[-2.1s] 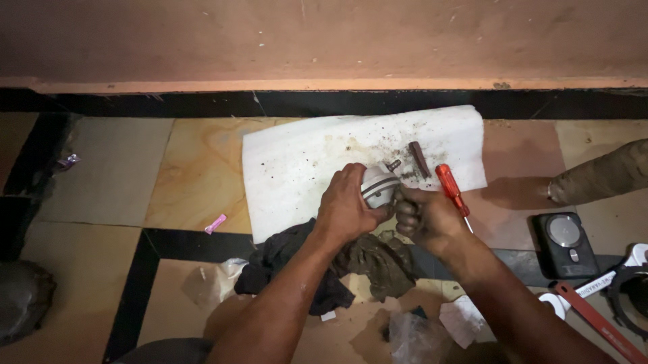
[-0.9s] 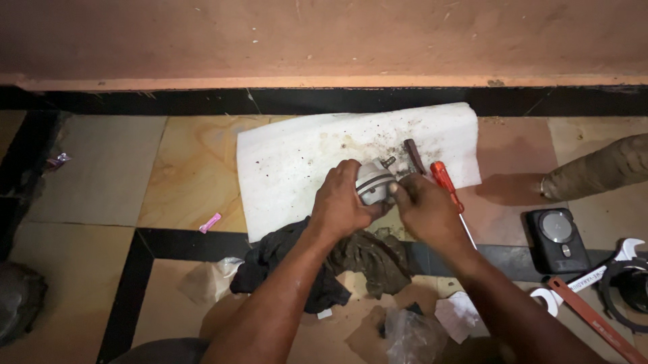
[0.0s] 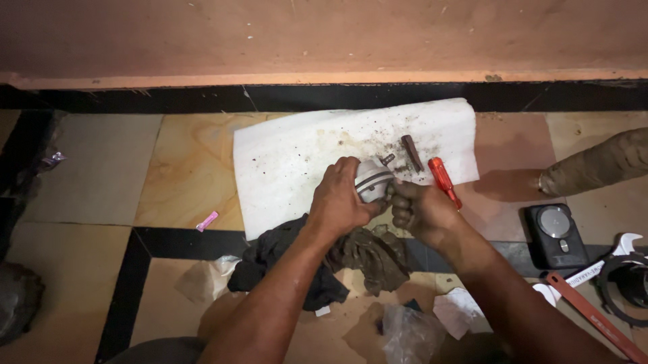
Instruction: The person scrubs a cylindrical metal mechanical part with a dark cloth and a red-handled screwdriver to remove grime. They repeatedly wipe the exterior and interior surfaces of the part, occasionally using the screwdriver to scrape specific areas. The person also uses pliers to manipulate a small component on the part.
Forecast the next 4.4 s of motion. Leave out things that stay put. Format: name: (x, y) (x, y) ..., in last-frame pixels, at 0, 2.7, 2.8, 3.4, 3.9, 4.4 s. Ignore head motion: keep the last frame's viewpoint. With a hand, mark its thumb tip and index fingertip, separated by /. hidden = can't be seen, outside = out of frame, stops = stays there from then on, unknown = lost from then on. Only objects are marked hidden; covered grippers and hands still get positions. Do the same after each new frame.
cylindrical metal mechanical part: (372, 180) (375, 170) (367, 160) (341, 154) (344, 153) (347, 156)
red-handled pliers: hidden hidden (647, 268) (399, 175) (397, 181) (395, 187)
left hand: (381, 206)/(360, 172) (391, 192)/(360, 155) (385, 183)/(349, 145) (359, 171)/(328, 142) (358, 171)/(331, 140) (359, 178)/(335, 139)

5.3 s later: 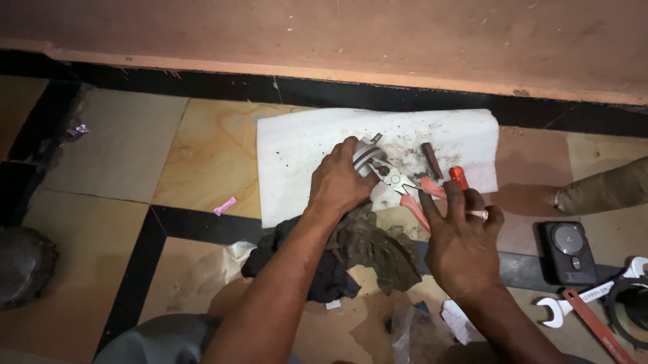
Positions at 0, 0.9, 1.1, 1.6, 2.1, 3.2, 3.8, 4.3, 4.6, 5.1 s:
right hand: (443, 237)/(429, 193) (431, 251)/(424, 209) (433, 244)/(423, 199) (440, 239)/(425, 194) (429, 244)/(416, 200) (417, 248)/(408, 203) (433, 243)/(420, 198) (421, 255)/(411, 203) (427, 250)/(417, 202) (438, 244)/(420, 195)

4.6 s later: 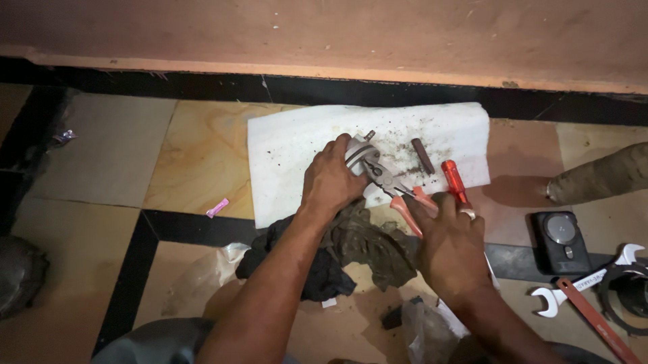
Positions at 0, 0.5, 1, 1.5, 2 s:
right hand: (422, 246)/(410, 198) (432, 239)/(413, 191) (411, 243)/(406, 203) (435, 238)/(414, 192) (432, 241)/(413, 192)

